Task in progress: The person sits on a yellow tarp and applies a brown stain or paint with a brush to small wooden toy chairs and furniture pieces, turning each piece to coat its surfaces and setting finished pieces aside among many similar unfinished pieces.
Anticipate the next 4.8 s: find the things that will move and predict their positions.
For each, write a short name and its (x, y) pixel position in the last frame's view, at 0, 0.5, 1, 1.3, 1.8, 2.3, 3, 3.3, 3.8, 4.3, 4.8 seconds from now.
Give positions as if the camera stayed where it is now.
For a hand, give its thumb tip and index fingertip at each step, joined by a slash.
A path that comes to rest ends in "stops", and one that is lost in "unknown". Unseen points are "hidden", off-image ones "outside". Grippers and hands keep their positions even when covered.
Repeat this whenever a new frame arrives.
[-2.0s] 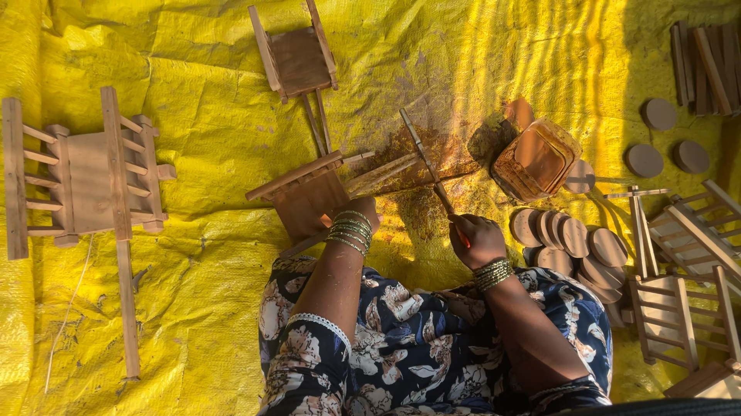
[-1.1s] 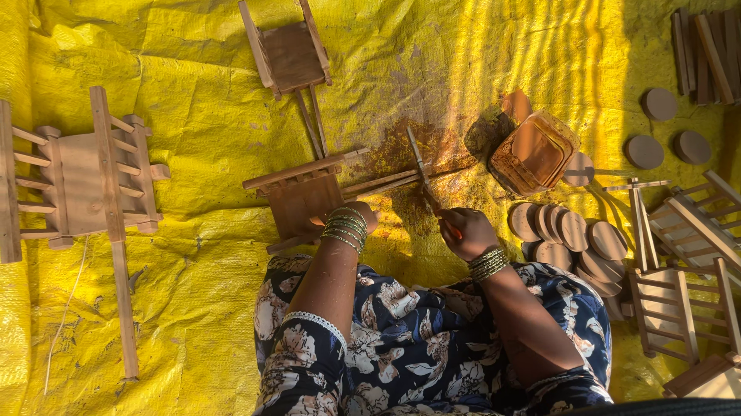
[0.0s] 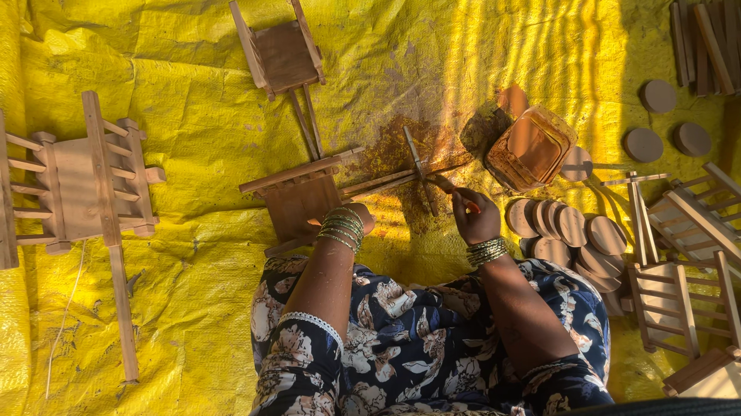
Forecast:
stained wooden toy cart: (307, 202) (310, 200) (309, 203) (308, 202) (312, 206) (319, 203) (329, 202) (328, 200) (327, 200) (303, 178) (287, 169)
red-handled paintbrush: (453, 192) (447, 184) (448, 173) (442, 168) (440, 174) (457, 198) (437, 154) (453, 173) (439, 159) (510, 193) (468, 178)
left hand: (374, 216)/(359, 223) (376, 217)/(363, 224) (369, 224)/(362, 230) (369, 223)/(360, 228) (373, 230)/(366, 235) (380, 228)/(373, 232) (392, 225)/(386, 228) (392, 226)/(387, 228) (388, 223)/(383, 225) (357, 192)/(350, 187) (369, 146)/(354, 156)
right hand: (452, 196)/(455, 192) (446, 186)/(447, 180) (443, 174)/(444, 171) (440, 167)/(442, 166) (440, 170)/(442, 166) (452, 196)/(454, 196) (430, 155)/(428, 150) (446, 170)/(448, 168) (428, 157)/(427, 148) (520, 188)/(515, 182) (474, 166)/(470, 163)

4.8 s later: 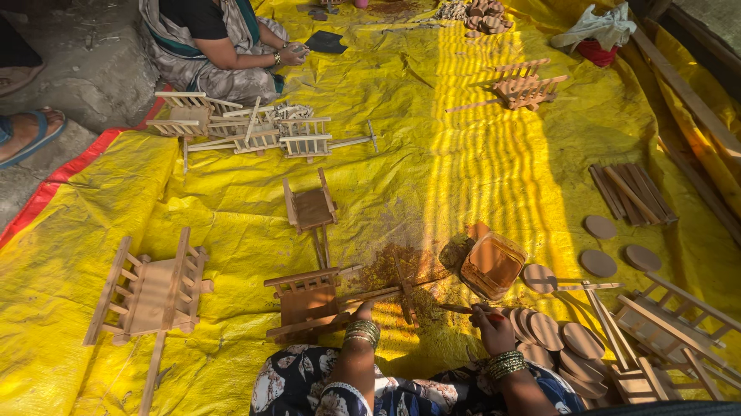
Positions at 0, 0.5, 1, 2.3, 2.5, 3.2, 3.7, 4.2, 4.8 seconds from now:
stained wooden toy cart: (313, 305) (307, 314) (305, 251) (311, 276) (308, 252) (343, 286) (393, 307) (368, 317) (366, 321)
red-handled paintbrush: (469, 311) (471, 323) (489, 304) (477, 299) (457, 315) (434, 311) (418, 338) (428, 321) (453, 330)
left hand: (382, 285)/(370, 295) (353, 289)/(341, 298) (360, 256)/(336, 249) (352, 251)/(353, 248) (348, 264)/(350, 264) (370, 290)/(376, 291) (395, 303)/(388, 290) (387, 305)/(375, 294) (384, 302)/(371, 288)
right hand: (471, 299)/(469, 298) (475, 310)/(469, 312) (500, 292)/(490, 294) (488, 292)/(480, 287) (459, 316)/(457, 311) (434, 319)/(432, 313) (421, 342)/(419, 333) (427, 331)/(424, 322) (443, 321)/(442, 313)

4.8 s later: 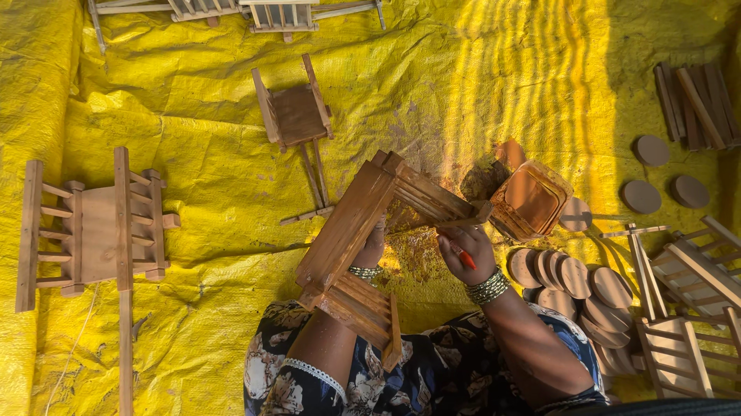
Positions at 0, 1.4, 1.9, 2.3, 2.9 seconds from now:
stained wooden toy cart: (357, 231) (247, 210) (256, 208) (248, 212) (251, 220)
red-handled paintbrush: (454, 246) (447, 234) (447, 236) (435, 250) (443, 241)
left hand: (378, 213)/(362, 195) (317, 195)/(329, 200) (327, 197)/(337, 202) (320, 198)/(331, 202) (320, 200)/(332, 202)
right hand: (444, 237)/(444, 229) (456, 245)/(449, 235) (456, 245)/(449, 236) (446, 258)/(436, 248) (447, 248)/(438, 238)

